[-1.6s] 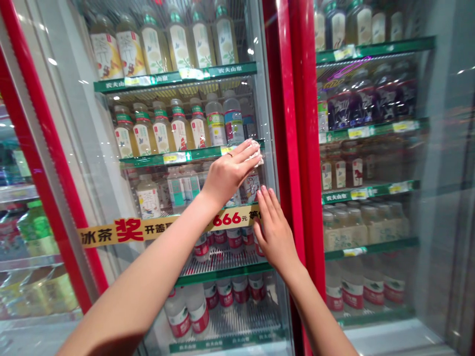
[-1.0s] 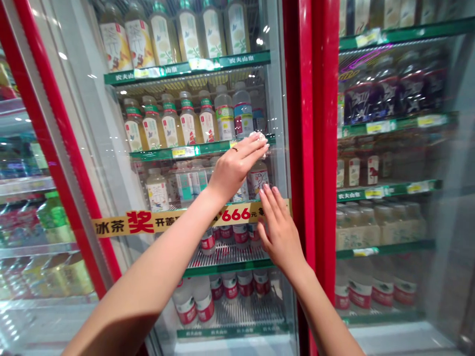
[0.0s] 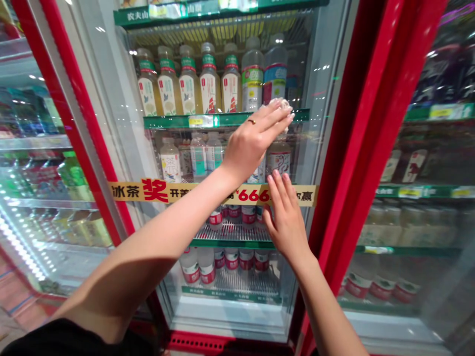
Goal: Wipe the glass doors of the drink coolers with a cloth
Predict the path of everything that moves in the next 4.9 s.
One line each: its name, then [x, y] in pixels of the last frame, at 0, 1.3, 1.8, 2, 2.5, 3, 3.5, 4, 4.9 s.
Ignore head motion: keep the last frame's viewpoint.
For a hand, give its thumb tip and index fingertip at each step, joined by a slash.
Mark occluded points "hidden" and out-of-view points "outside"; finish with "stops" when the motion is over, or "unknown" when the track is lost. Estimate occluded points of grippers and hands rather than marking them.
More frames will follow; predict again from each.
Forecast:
small white cloth: [283, 109] [259, 114] [249, 115] [236, 97] [229, 115] [213, 116] [218, 119] [213, 123] [193, 125]
left hand: [265, 132]/[298, 115] [243, 134]/[275, 124] [233, 132]/[262, 121] [225, 122]/[253, 104] [218, 135]/[242, 116] [206, 135]/[224, 118] [211, 138]/[231, 120] [203, 142]/[225, 127] [189, 149]/[203, 125]
right hand: [267, 206]/[272, 176] [252, 203]/[255, 173] [243, 200]/[248, 173] [241, 198]/[249, 175] [244, 199]/[250, 177] [230, 166]/[243, 138] [231, 167]/[244, 137] [232, 168]/[246, 138] [217, 160]/[232, 129]

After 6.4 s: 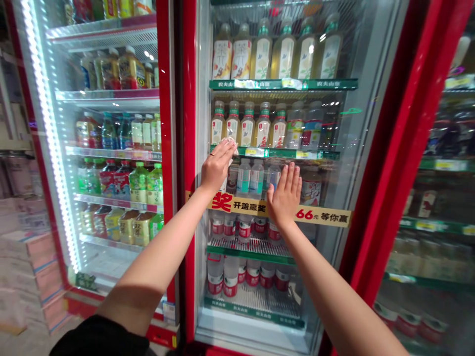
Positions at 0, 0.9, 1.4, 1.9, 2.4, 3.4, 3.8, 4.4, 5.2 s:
small white cloth: [232, 144] [215, 145] [204, 146] [198, 148] [201, 156] [204, 162] [214, 159] [210, 158] [227, 161]
left hand: [227, 157]/[239, 143] [209, 158]/[221, 145] [198, 159]/[209, 144] [193, 159]/[203, 145] [197, 169]/[206, 156] [200, 173]/[209, 160] [207, 170]/[218, 157] [206, 169]/[215, 155] [223, 172]/[235, 160]
right hand: [271, 185]/[287, 165] [263, 201]/[275, 184] [229, 187]/[231, 166] [230, 188]/[232, 167] [230, 188]/[233, 167] [229, 188]/[232, 167] [230, 188]/[232, 167] [230, 188]/[233, 167] [250, 191]/[250, 171]

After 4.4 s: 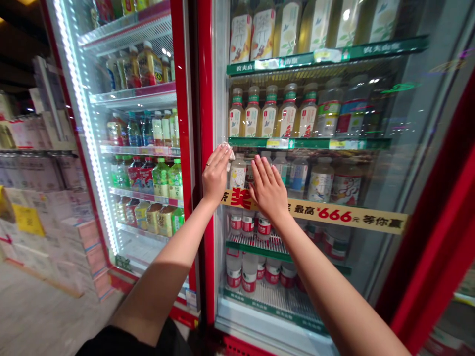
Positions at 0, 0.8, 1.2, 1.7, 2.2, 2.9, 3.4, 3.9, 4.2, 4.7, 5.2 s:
small white cloth: [229, 152] [248, 155] [249, 162] [247, 157] [249, 153] [260, 148] [265, 148] [274, 150] [272, 156] [285, 161] [280, 160]
left hand: [225, 164]/[234, 149] [242, 167]/[256, 153] [243, 174]/[256, 159] [242, 170]/[254, 154] [243, 165]/[256, 147] [252, 162]/[268, 145] [257, 161]/[275, 144] [265, 163]/[284, 145] [264, 169]/[281, 152] [274, 174]/[295, 157] [273, 174]/[293, 156]
right hand: [250, 184]/[254, 161] [273, 187]/[274, 165] [273, 187]/[275, 165] [274, 188]/[275, 165] [274, 188]/[275, 165] [289, 186]/[290, 163] [288, 186]/[290, 163] [289, 186]/[291, 163] [295, 188]/[295, 166] [307, 187]/[309, 164] [309, 188]/[311, 166]

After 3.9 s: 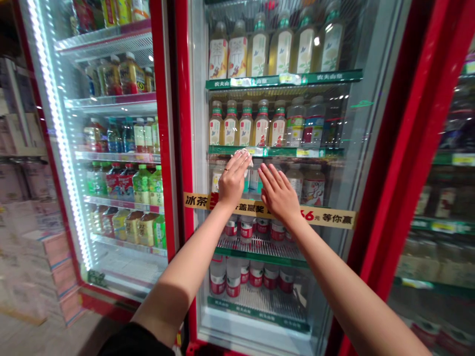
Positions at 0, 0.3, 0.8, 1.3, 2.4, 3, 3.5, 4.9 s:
small white cloth: [246, 157] [245, 163] [256, 167] [252, 166] [267, 166] [269, 161] [272, 166] [282, 163]
left hand: [240, 169]/[254, 153] [239, 175]/[252, 159] [248, 180]/[263, 164] [247, 179]/[262, 163] [257, 178]/[275, 162] [258, 173]/[279, 161] [264, 180]/[283, 165] [269, 176]/[293, 161]
right hand: [263, 190]/[261, 170] [268, 192]/[263, 172] [278, 190]/[276, 170] [279, 191]/[277, 172] [278, 192]/[278, 171] [284, 206]/[286, 186] [287, 219]/[293, 200] [291, 219]/[302, 199]

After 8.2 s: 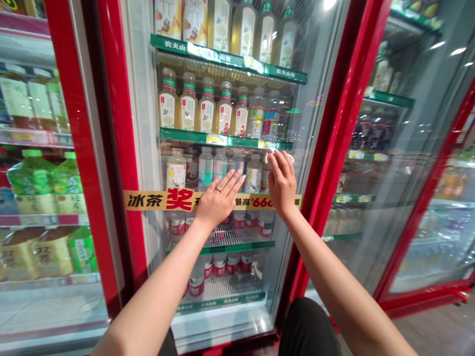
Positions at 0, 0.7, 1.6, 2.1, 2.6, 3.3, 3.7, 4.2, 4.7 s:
small white cloth: [278, 157] [275, 163] [287, 159] [292, 162] [295, 161] [300, 167] [296, 164] [305, 164] [304, 167]
left hand: [234, 195]/[244, 177] [233, 195]/[244, 177] [262, 197]/[275, 173] [262, 199]/[273, 178] [264, 199]/[273, 178] [274, 195]/[283, 175] [271, 195]/[282, 175] [273, 196]/[282, 174] [270, 200]/[279, 177]
right hand: [274, 170]/[270, 151] [271, 179]/[264, 160] [287, 176]/[279, 155] [293, 179]/[286, 158] [298, 178]/[290, 156] [306, 184]/[297, 162] [298, 174]/[294, 157] [306, 170]/[299, 158] [307, 173]/[301, 166]

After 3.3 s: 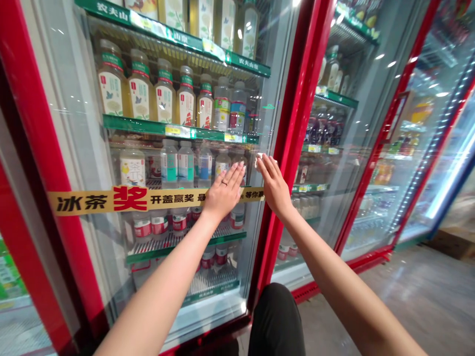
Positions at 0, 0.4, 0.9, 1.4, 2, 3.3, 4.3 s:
small white cloth: [261, 160] [259, 158] [267, 157] [267, 161] [261, 158] [252, 162] [241, 160]
left hand: [239, 189]/[244, 168] [237, 189]/[244, 168] [238, 190]/[245, 168] [235, 194]/[242, 171] [234, 196]/[242, 174] [205, 196]/[216, 176] [197, 197]/[202, 173]
right hand: [268, 177]/[258, 156] [261, 167]/[257, 151] [268, 163]/[261, 152] [269, 166]/[264, 159] [263, 166]/[257, 158] [255, 171]/[246, 164] [244, 168]/[235, 162]

